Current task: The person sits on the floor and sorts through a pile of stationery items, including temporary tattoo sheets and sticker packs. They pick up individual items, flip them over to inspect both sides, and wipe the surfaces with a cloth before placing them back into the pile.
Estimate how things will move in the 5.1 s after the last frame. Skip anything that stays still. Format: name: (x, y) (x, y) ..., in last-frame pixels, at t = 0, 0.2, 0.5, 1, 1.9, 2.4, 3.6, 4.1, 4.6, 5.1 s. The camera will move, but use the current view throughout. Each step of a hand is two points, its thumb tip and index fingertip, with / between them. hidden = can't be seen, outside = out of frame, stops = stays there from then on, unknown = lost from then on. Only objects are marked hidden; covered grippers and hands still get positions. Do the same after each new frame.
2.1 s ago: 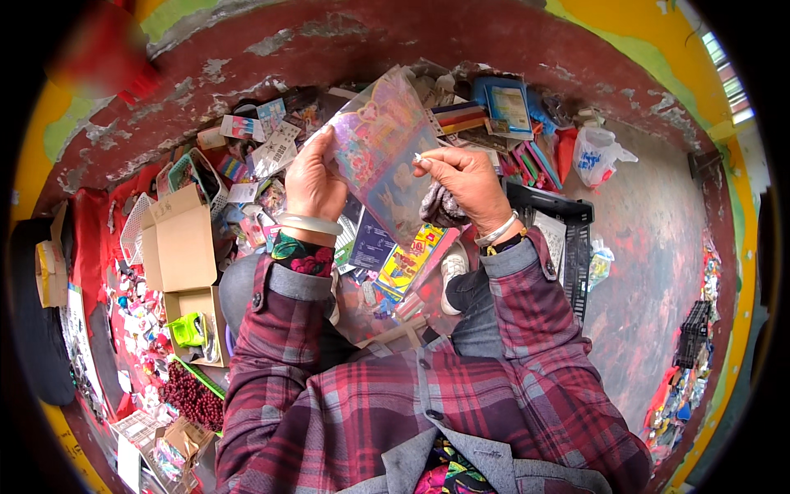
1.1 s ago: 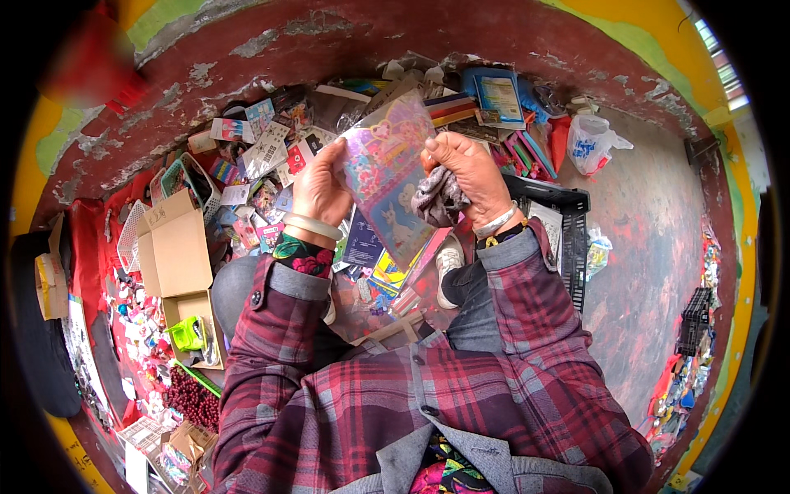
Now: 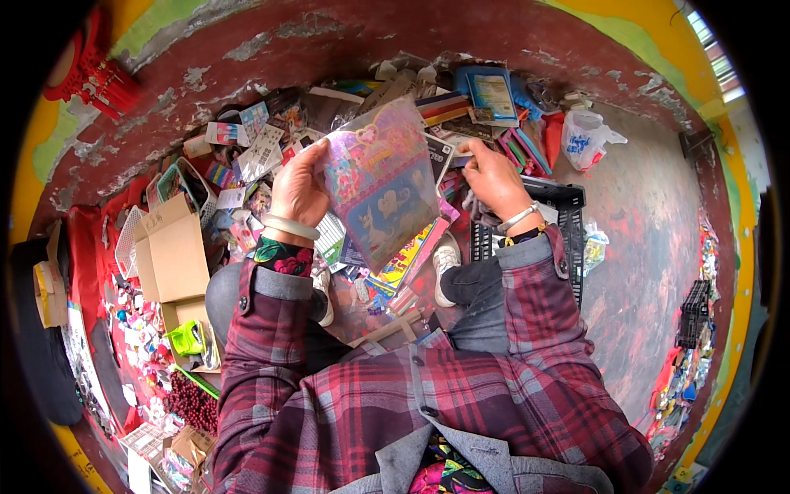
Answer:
pink sticker pack in clear plastic: (380, 183) (389, 190) (391, 204) (411, 222) (393, 222) (420, 206) (406, 197) (416, 153) (403, 160) (406, 172)
grey-purple cloth: (476, 207) (486, 197) (477, 186) (397, 143) (371, 179) (464, 118) (476, 180) (495, 155) (484, 165) (488, 169)
left hand: (322, 142)/(330, 140) (322, 142)/(334, 139) (329, 146)/(345, 145) (377, 159)/(401, 151) (348, 150)/(381, 145) (370, 153)/(406, 144) (330, 141)/(353, 136) outside outside outside
right hand: (460, 166)/(466, 165) (471, 156)/(473, 159) (483, 127)/(474, 141) (392, 162)/(401, 129) (384, 186)/(377, 158) (453, 129)/(462, 102) (452, 134)/(444, 120) (486, 115)/(478, 107) (481, 120)/(468, 111) (485, 131)/(474, 122)

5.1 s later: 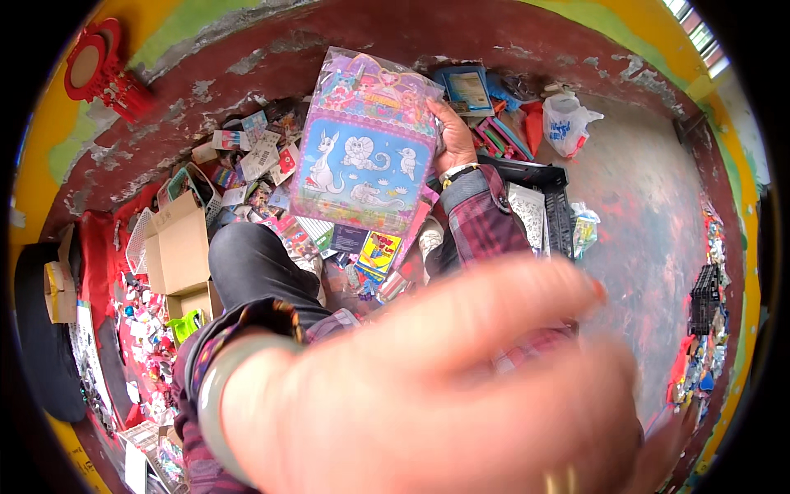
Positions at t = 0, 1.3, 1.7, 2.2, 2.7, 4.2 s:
pink sticker pack in clear plastic: (367, 143) (320, 164) (313, 154) (280, 152) (269, 144) (326, 121)
grey-purple cloth: (438, 133) (421, 112) (308, 199) (328, 177) (350, 158) (377, 150)
left hand: (484, 443)/(584, 385) (290, 187)/(310, 176) (277, 172)/(307, 157) (242, 169)/(279, 141) (219, 172)/(249, 142) (316, 189)/(312, 147)
right hand: (429, 101)/(421, 95) (434, 90)/(425, 82) (308, 210)/(295, 185) (329, 189)/(320, 156) (360, 161)/(356, 136) (378, 138)/(373, 127)

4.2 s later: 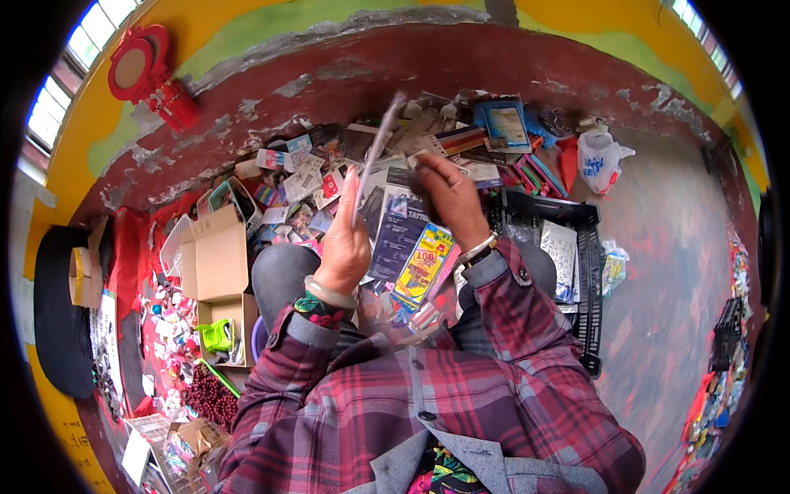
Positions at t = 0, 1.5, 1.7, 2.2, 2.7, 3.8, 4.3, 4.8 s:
pink sticker pack in clear plastic: (375, 154) (318, 214) (319, 255) (330, 234) (315, 233) (305, 216) (320, 209) (355, 252)
grey-purple cloth: (422, 185) (442, 185) (407, 183) (278, 292) (269, 311) (384, 220) (401, 258) (438, 264)
left hand: (363, 219)/(362, 178) (278, 252)/(285, 227) (280, 284)/(289, 256) (260, 278)/(282, 250) (248, 280)/(272, 258) (236, 260)/(268, 224) (267, 278)/(273, 238) (248, 244)/(305, 207)
right hand: (424, 174)/(419, 162) (447, 175)/(437, 160) (414, 174)/(406, 150) (294, 297)/(268, 265) (291, 321)/(260, 302) (387, 225)/(380, 193) (408, 203)/(387, 190) (408, 227)/(396, 211)

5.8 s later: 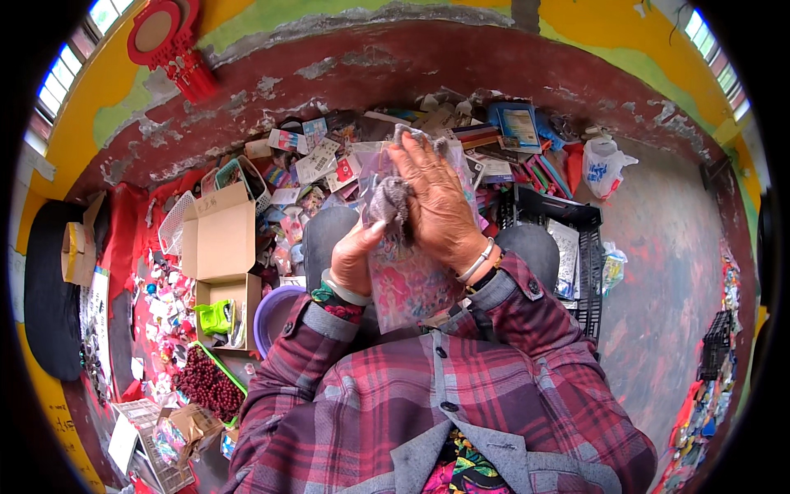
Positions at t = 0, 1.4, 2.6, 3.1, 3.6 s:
grey-purple cloth: (393, 200) (448, 185) (441, 254) (454, 233) (447, 222)
left hand: (373, 225)/(398, 190) (385, 265)/(397, 209) (392, 269)/(414, 221) (390, 269)/(418, 227) (414, 242)/(422, 243)
right hand: (402, 197)/(394, 150) (455, 168)/(451, 149) (467, 134)/(455, 154) (444, 212)/(418, 190) (432, 204)/(432, 197)

